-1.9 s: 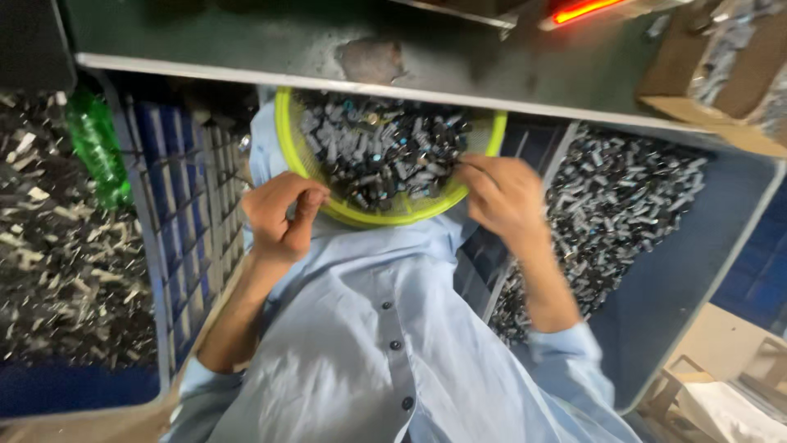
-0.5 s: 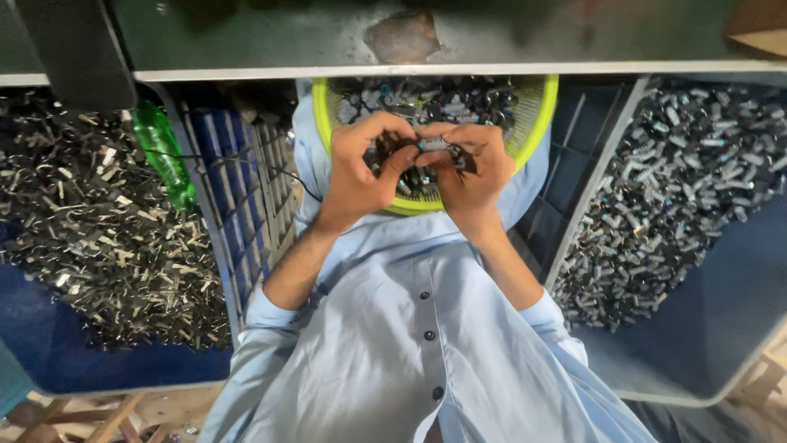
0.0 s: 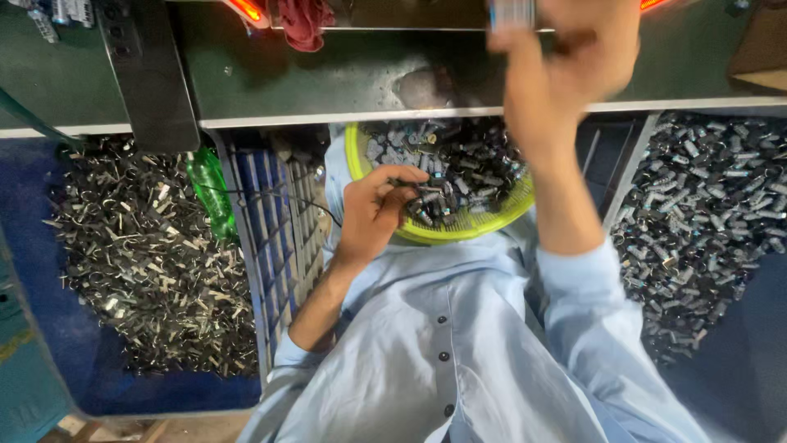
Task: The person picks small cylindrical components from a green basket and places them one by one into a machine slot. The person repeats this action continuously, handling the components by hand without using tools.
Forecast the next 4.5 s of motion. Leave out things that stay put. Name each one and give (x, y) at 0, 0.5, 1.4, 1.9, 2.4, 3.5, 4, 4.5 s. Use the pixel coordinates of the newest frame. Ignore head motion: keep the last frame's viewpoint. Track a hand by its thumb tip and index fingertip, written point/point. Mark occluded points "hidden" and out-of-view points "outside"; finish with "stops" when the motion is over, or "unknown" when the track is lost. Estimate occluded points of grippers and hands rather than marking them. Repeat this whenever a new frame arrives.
left hand: (405, 192)/(414, 184) (390, 200)/(393, 203) (406, 219)/(404, 203) (427, 217)/(426, 200) (463, 171)/(469, 160) (418, 196)/(412, 190) (395, 189)/(395, 181) (398, 186)/(405, 186)

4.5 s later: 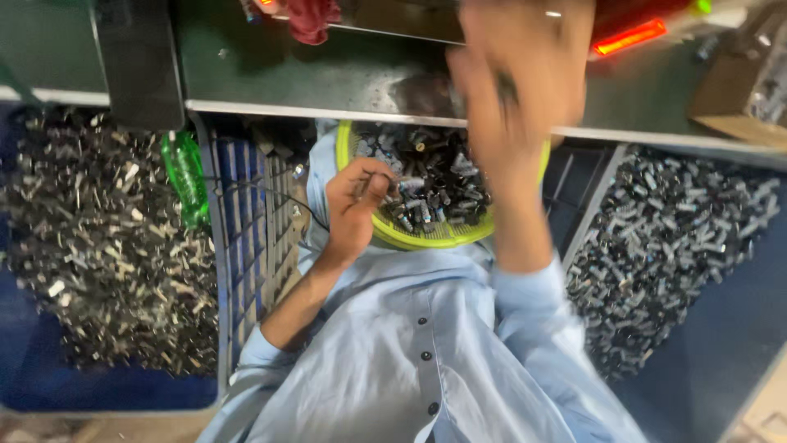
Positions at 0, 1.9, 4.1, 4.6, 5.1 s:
left hand: (384, 178)/(390, 179) (415, 164)/(414, 155) (380, 155)/(373, 138) (382, 163)/(372, 157) (370, 157)/(367, 150)

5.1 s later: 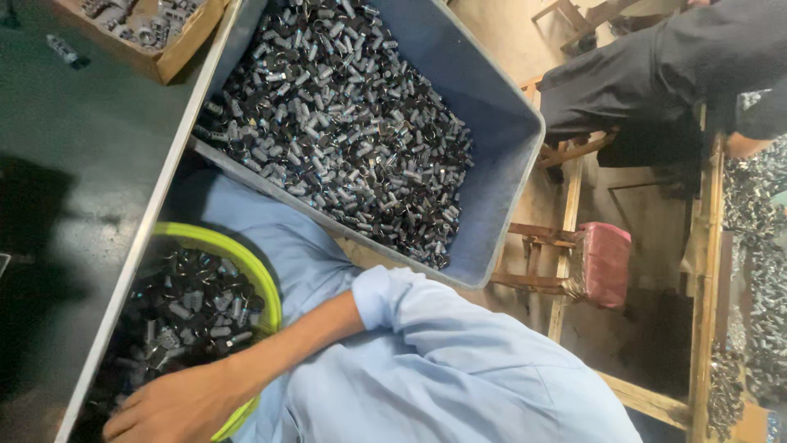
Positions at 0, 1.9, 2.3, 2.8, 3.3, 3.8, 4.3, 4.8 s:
small grey cylindrical component: hidden hidden hidden hidden (141, 403) outside outside outside
left hand: (163, 394)/(154, 394) (200, 371)/(184, 368) (214, 389)/(206, 382) (178, 423)/(154, 423) (137, 442)/outside (177, 407)/(134, 412) (138, 439)/outside outside

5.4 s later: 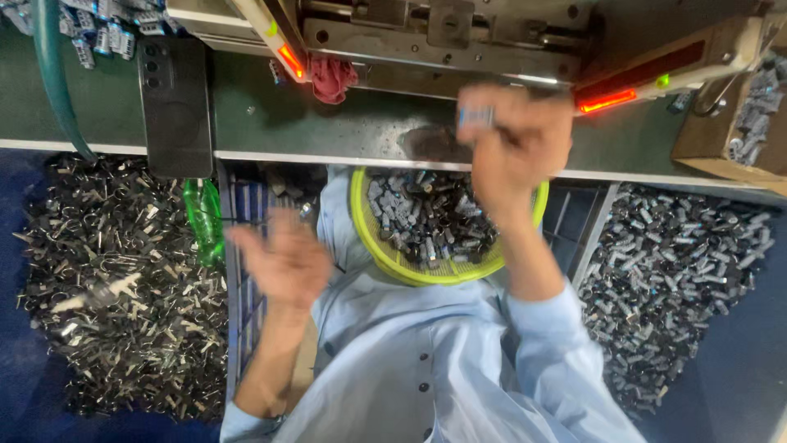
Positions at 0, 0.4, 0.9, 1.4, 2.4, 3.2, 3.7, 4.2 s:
small grey cylindrical component: (475, 116) (452, 18) hidden hidden hidden hidden hidden hidden
small grey cylindrical component: hidden hidden hidden hidden hidden (442, 218) (480, 109) hidden
left hand: (226, 236)/(284, 224) (348, 245)/(395, 244) (356, 221)/(368, 219) (414, 224)/(409, 225) (441, 237)/(428, 228) (422, 242)/(427, 224) (387, 226)/(392, 221) (396, 231)/(400, 247)
right hand: (481, 111)/(502, 104) (470, 17)/outside (438, 247)/(434, 237) (440, 175)/(448, 173) (457, 223)/(455, 203) (440, 227)/(446, 211) (494, 131)/(507, 114) (497, 94)/(493, 82)

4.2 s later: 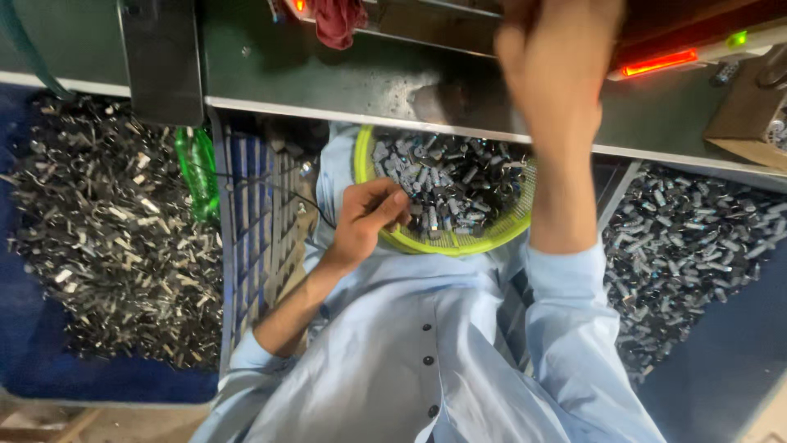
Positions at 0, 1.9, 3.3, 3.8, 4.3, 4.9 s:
left hand: (398, 195)/(401, 211) (418, 143)/(422, 136) (400, 182)/(398, 172) (391, 184)/(393, 179) (398, 196)/(402, 200) (415, 183)/(415, 173)
right hand: (524, 44)/(522, 28) (492, 89)/(483, 85) (486, 152)/(522, 139) unknown

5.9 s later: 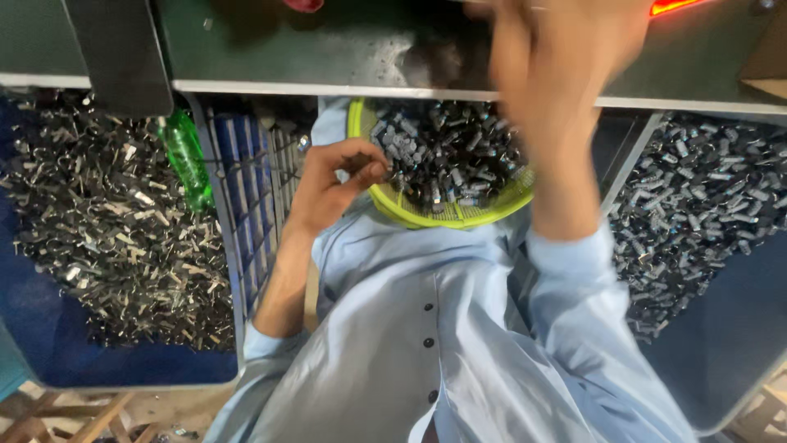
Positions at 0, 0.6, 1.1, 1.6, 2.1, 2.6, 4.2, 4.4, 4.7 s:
left hand: (382, 170)/(383, 166) (410, 150)/(421, 133) (428, 162)/(431, 140) (404, 188)/(411, 179) (388, 188)/(387, 163) (431, 114)/(439, 103) (373, 179)/(385, 186) (377, 179)/(388, 188) (392, 181)/(380, 167)
right hand: (516, 14)/(516, 12) (434, 151)/(438, 121) (464, 157)/(477, 156) (477, 127)/(476, 132) unknown

